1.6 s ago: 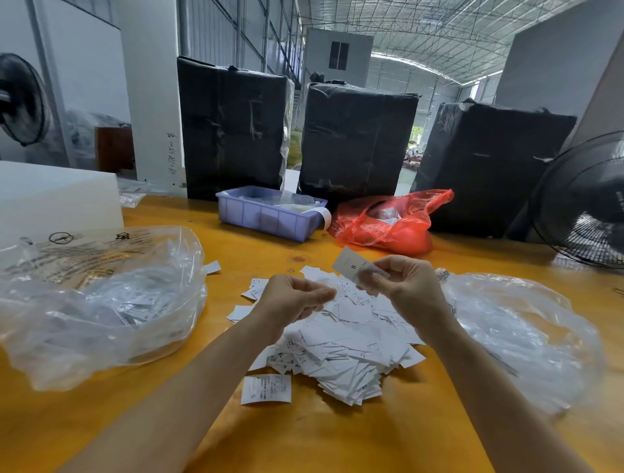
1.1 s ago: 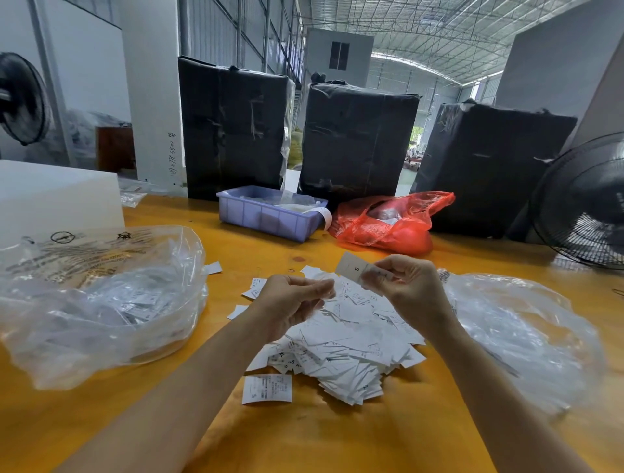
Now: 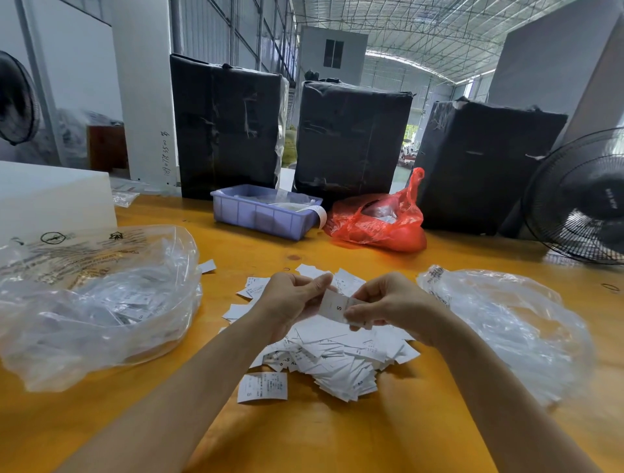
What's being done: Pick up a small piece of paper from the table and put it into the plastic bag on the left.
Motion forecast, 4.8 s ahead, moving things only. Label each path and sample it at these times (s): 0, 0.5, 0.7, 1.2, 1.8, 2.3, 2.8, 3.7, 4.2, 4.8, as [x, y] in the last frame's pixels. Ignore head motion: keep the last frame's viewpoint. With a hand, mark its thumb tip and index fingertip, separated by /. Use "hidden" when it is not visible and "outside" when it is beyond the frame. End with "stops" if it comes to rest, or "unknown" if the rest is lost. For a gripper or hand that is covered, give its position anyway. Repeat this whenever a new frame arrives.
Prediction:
small white paper label: [337, 307] [346, 290] [358, 278] [352, 287] [335, 312] [327, 307] [331, 300] [310, 292] [117, 294] hidden
small clear plastic sleeve: [317, 304] [320, 305] [315, 305] [318, 297] [325, 300] [330, 297] [333, 292] [312, 285] [116, 290] hidden
left hand: [330, 275]/[336, 290] [328, 281]/[327, 293] [332, 297]/[326, 288] [332, 290]/[323, 278] [341, 301]/[332, 285] [342, 284]/[335, 286] [326, 268]/[328, 276] [315, 277]/[311, 279] [100, 275]/[91, 279] [324, 301]/[318, 297]
right hand: [341, 316]/[344, 315] [352, 298]/[355, 303] [357, 280]/[362, 289] [353, 288]/[361, 295] [340, 317]/[348, 321] [333, 297]/[343, 283] [339, 290]/[336, 270] [349, 281]/[347, 277] [351, 291]/[348, 287] [458, 322]/[463, 333]

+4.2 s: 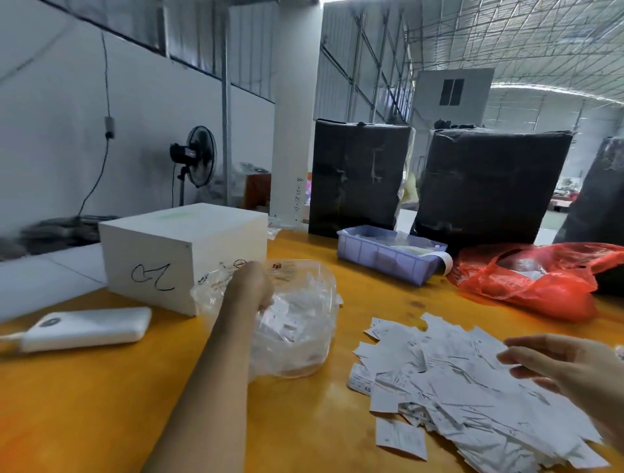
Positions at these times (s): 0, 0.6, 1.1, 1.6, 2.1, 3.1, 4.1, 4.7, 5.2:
small white paper label: hidden hidden hidden hidden hidden [494, 364] [519, 328] [500, 339] [498, 341]
small clear plastic sleeve: hidden hidden [587, 315] [487, 358] [489, 362] hidden hidden hidden hidden
left hand: [267, 296]/[260, 298] [466, 361]/[456, 355] [507, 349]/[504, 347] [483, 342]/[477, 337] [504, 357]/[489, 346] [464, 335]/[450, 337] [491, 344]/[485, 350] [473, 330]/[469, 339] [471, 331]/[468, 341]
right hand: [505, 357]/[501, 351] outside [601, 342]/[587, 347] [515, 326]/[487, 371] [485, 359]/[490, 374] [493, 362]/[488, 367] [522, 329]/[525, 331] [504, 344]/[513, 349] [501, 347]/[514, 354]

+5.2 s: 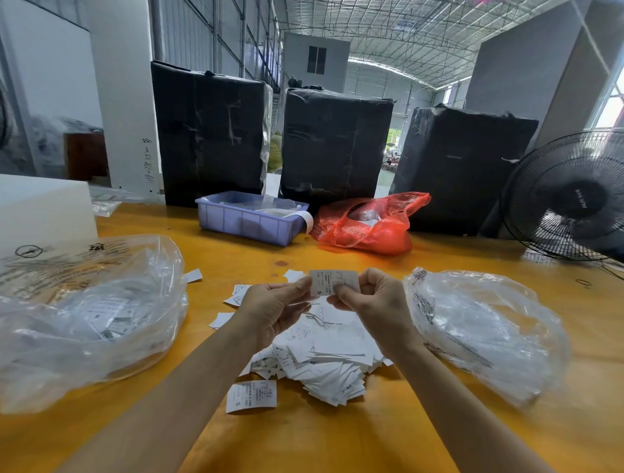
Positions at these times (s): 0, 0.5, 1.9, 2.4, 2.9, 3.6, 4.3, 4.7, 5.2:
small white paper label: [333, 283] [325, 305] [319, 294] [318, 310] [328, 312] [309, 319] hidden hidden hidden
small clear plastic sleeve: hidden hidden [318, 291] [321, 301] [328, 304] [312, 312] hidden hidden hidden
left hand: [312, 279]/[312, 288] [310, 277]/[310, 292] [312, 281]/[312, 289] [317, 289]/[316, 298] [323, 292]/[320, 303] [318, 286]/[316, 296] [100, 262]/[100, 269] [181, 259]/[158, 243] [313, 291]/[308, 273]
right hand: [336, 287]/[345, 291] [324, 316]/[329, 309] [307, 312]/[309, 290] [328, 296]/[329, 278] [328, 296]/[327, 275] [327, 303]/[328, 302] [418, 281]/[421, 287] [449, 331]/[454, 331] [448, 316]/[451, 320]

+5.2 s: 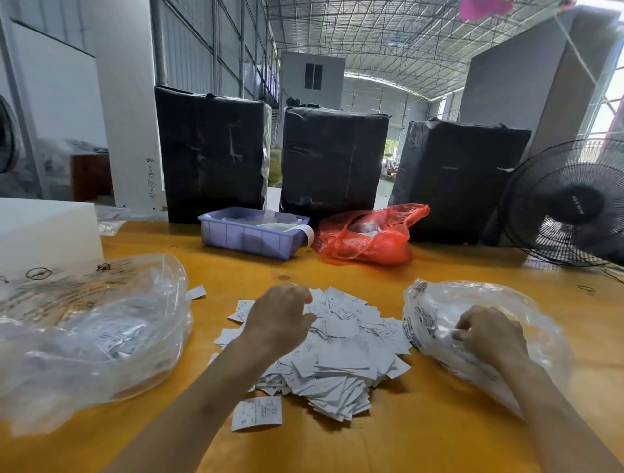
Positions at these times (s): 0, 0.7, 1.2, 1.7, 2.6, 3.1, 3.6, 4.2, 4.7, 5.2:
small white paper label: hidden hidden hidden hidden hidden hidden hidden [362, 316] [367, 288] [355, 287]
small clear plastic sleeve: hidden [396, 273] [320, 295] [341, 304] [316, 320] [315, 318] hidden hidden hidden hidden
left hand: [316, 305]/[310, 287] [352, 302]/[347, 305] [324, 298]/[321, 300] [329, 334]/[320, 318] [314, 328]/[307, 308] [314, 323]/[308, 309] [315, 320]/[309, 308] [321, 308]/[319, 312] [335, 312]/[337, 318] [339, 312]/[343, 320]
right hand: [450, 327]/[454, 331] [406, 290]/[403, 281] [329, 314]/[328, 322] [357, 297]/[355, 300] [321, 377]/[325, 350] [342, 357]/[342, 355] [326, 359]/[348, 354] [365, 301]/[359, 307] [359, 291]/[364, 266] [352, 283]/[352, 281]

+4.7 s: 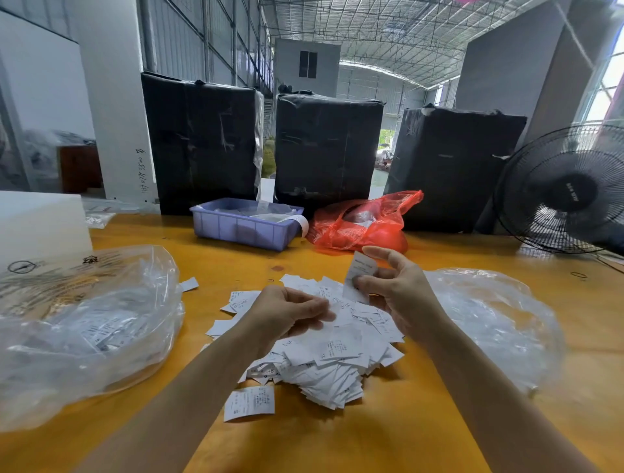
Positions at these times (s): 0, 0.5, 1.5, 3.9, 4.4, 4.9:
small white paper label: [360, 277] [348, 276] [344, 305] hidden hidden hidden
left hand: [328, 302]/[330, 307] [331, 301]/[335, 309] [322, 304]/[320, 304] [90, 274]/[82, 269] [311, 309]/[308, 301] [309, 320]/[307, 316]
right hand: [352, 280]/[357, 254] [344, 272]/[344, 270] [330, 318]/[334, 316] [392, 279]/[389, 278] [449, 330]/[452, 337] [442, 323]/[458, 324]

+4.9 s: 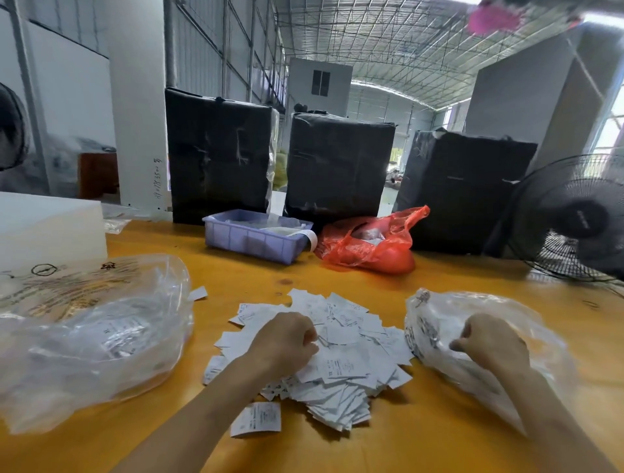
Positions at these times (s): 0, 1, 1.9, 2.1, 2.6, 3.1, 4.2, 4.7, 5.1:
small white paper label: [198, 294] [198, 294] hidden hidden [328, 319] [337, 299] [372, 300] [335, 345] [353, 340]
small clear plastic sleeve: hidden [343, 326] hidden hidden hidden hidden hidden [332, 333] [340, 326]
left hand: [318, 337]/[315, 333] [335, 322]/[329, 318] [232, 296]/[215, 289] [231, 292]/[230, 303] [310, 305]/[320, 292] [309, 294]/[321, 286] [328, 321]/[329, 320] [327, 314]/[334, 321] [332, 330]/[328, 324]
right hand: [451, 347]/[468, 350] [356, 289]/[341, 317] [340, 315]/[338, 323] [337, 318]/[338, 325] [357, 323]/[342, 319] [318, 338]/[316, 328] [369, 307]/[379, 300] [329, 320]/[324, 336] [342, 319]/[344, 327]

